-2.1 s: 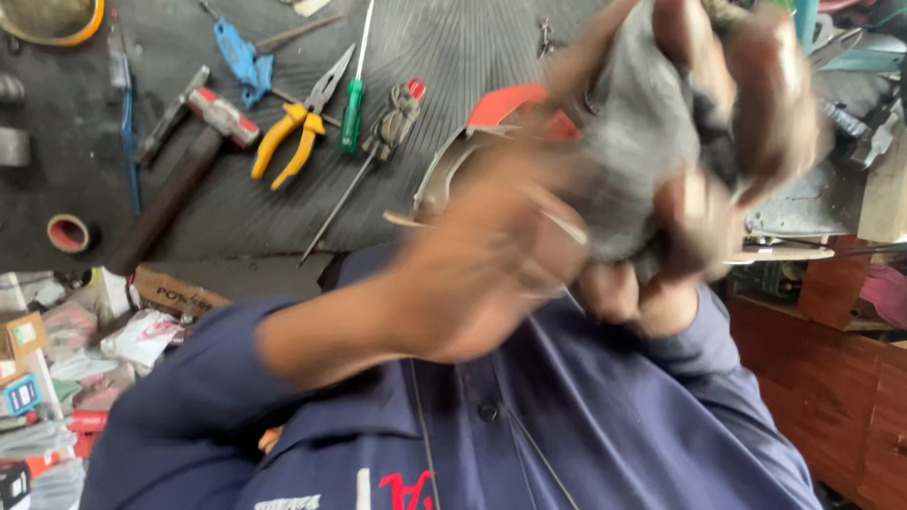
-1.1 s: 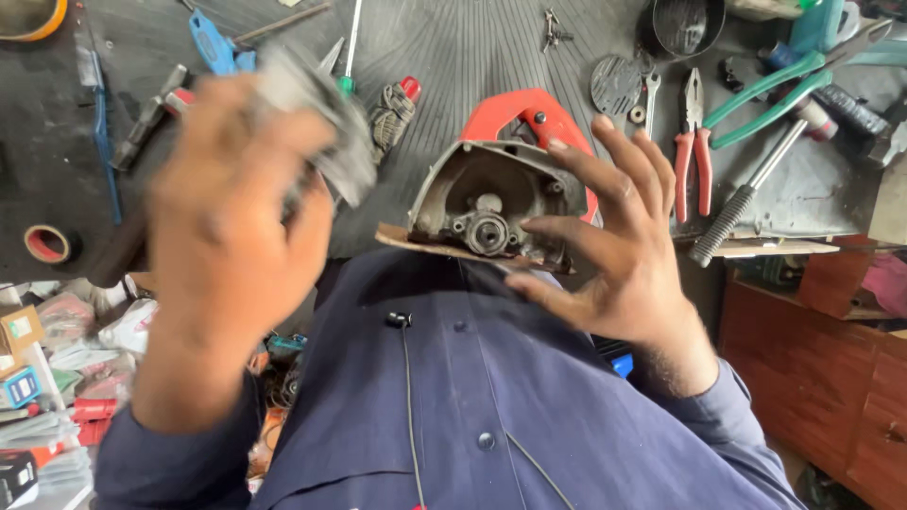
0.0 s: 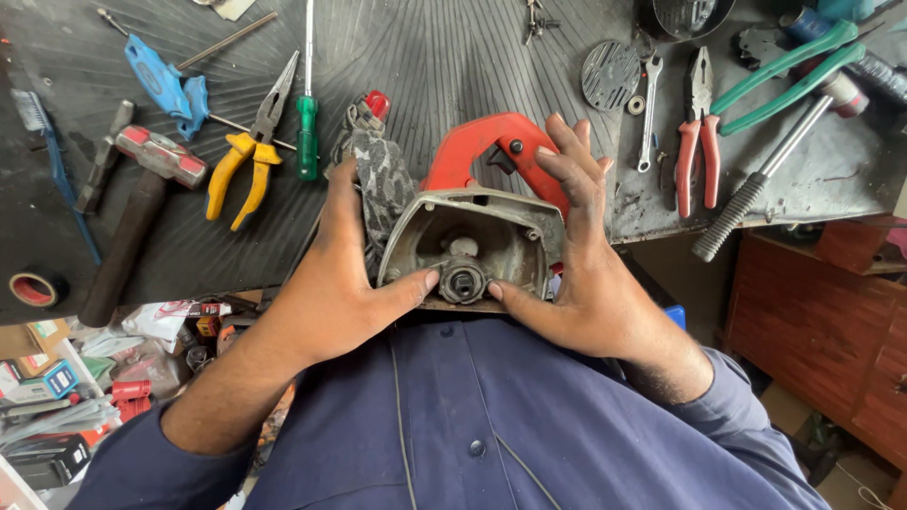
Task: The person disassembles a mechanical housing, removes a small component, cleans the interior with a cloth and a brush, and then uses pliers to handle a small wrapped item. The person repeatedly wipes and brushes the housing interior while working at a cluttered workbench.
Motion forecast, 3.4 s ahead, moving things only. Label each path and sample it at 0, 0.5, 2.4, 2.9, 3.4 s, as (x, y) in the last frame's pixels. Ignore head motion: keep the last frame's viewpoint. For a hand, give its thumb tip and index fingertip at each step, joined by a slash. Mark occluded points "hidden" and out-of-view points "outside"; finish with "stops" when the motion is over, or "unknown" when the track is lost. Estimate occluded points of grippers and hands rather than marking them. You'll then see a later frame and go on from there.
grey cloth rag: (380, 177) (386, 192) (242, 122) stops
left hand: (425, 280)/(348, 157) (422, 287)/(373, 159) unknown
right hand: (497, 286)/(544, 149) (492, 290)/(493, 170) (661, 201)/(711, 174) (679, 196)/(729, 175) (674, 199)/(722, 174)

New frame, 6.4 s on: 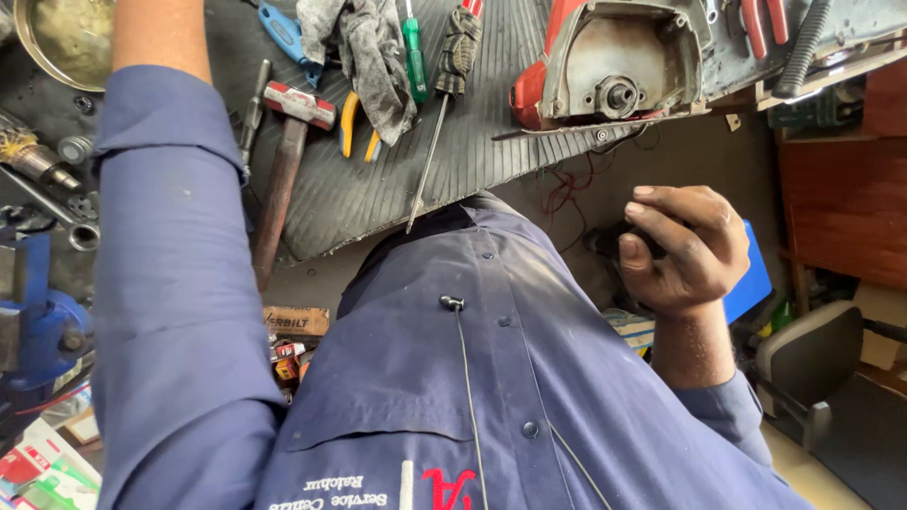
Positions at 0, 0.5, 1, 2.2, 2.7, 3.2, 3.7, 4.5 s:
metal saw housing with red handle: (616, 60) (616, 60) (616, 60) (616, 60) (621, 46) (595, 56) (590, 61) (626, 51)
small metal screw: hidden hidden hidden (683, 106) (648, 91) (651, 93) stops
small metal screw: hidden hidden hidden (614, 139) (515, 174) hidden hidden (616, 111)
right hand: (620, 233)/(634, 209) (612, 220)/(625, 202) (624, 206)/(635, 191) (671, 132)/(696, 107) (666, 109)/(663, 89) (665, 112)/(666, 87) (672, 113)/(673, 95) (662, 113)/(665, 93)

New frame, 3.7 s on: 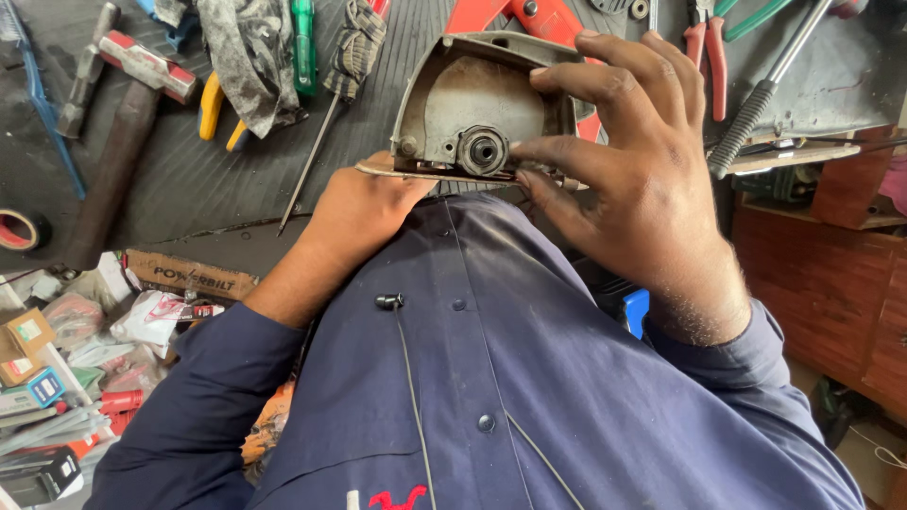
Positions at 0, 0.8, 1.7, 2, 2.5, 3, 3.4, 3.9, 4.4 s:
small metal screw: (514, 153) (501, 152) (494, 159) (494, 157) (640, 109) stops
small metal screw: hidden (447, 165) (453, 162) (449, 146) stops
left hand: (418, 188)/(433, 174) (437, 165)/(433, 156) (436, 184)/(437, 167) (467, 169)/(432, 131) (459, 172)/(432, 130) (457, 161)/(426, 132) (454, 163)/(425, 135) (454, 153)/(431, 134) (421, 137)/(426, 96)
right hand: (534, 176)/(532, 159) (525, 174)/(524, 154) (525, 185)/(545, 167) (530, 182)/(526, 160) (525, 183)/(546, 160) (528, 179)/(534, 159) (524, 171)/(532, 156) (518, 171)/(520, 153) (526, 161)/(524, 138)

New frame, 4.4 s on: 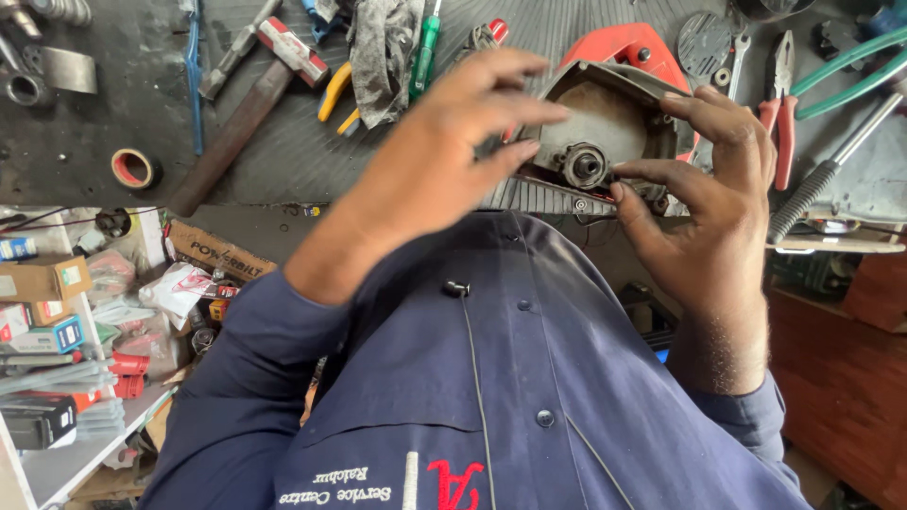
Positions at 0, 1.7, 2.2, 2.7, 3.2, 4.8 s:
metal saw housing with red handle: (612, 120) (612, 120) (612, 120) (750, 120) stops
large blue T-handle key: hidden outside outside (860, 162) (868, 167) hidden
left hand: (533, 158)/(550, 124) outside outside (845, 181)/outside (845, 190)/outside unknown
right hand: (619, 196)/(624, 175) (786, 195)/(821, 185) (765, 192)/(862, 149) (719, 196)/(876, 83) (709, 193)/(853, 91) (702, 186)/(840, 81)

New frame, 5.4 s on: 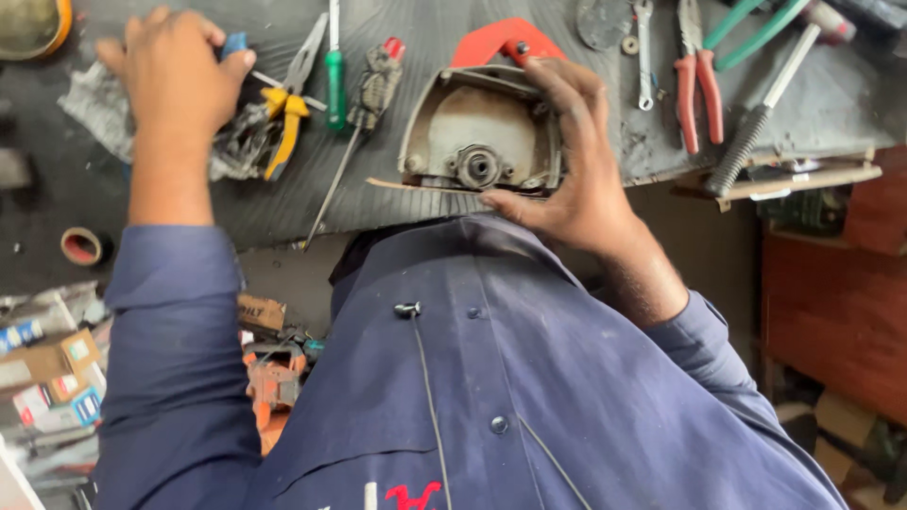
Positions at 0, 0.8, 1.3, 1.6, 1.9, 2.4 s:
metal saw housing with red handle: (482, 116) (476, 119) (476, 108) (479, 113) (470, 106) (493, 132)
small blue T-handle key: (238, 54) (434, 154) (506, 147) (507, 119) (534, 137) (512, 138)
left hand: (265, 35)/(232, 21) (462, 168)/(512, 114) (562, 178)/(637, 198) (571, 234)/(588, 183) (580, 225)/(596, 185) (601, 201)/(615, 121)
right hand: (480, 195)/(536, 69) (469, 205)/(539, 74) (479, 180)/(546, 76) (485, 197)/(557, 82) (488, 198)/(554, 81) (503, 195)/(550, 97)

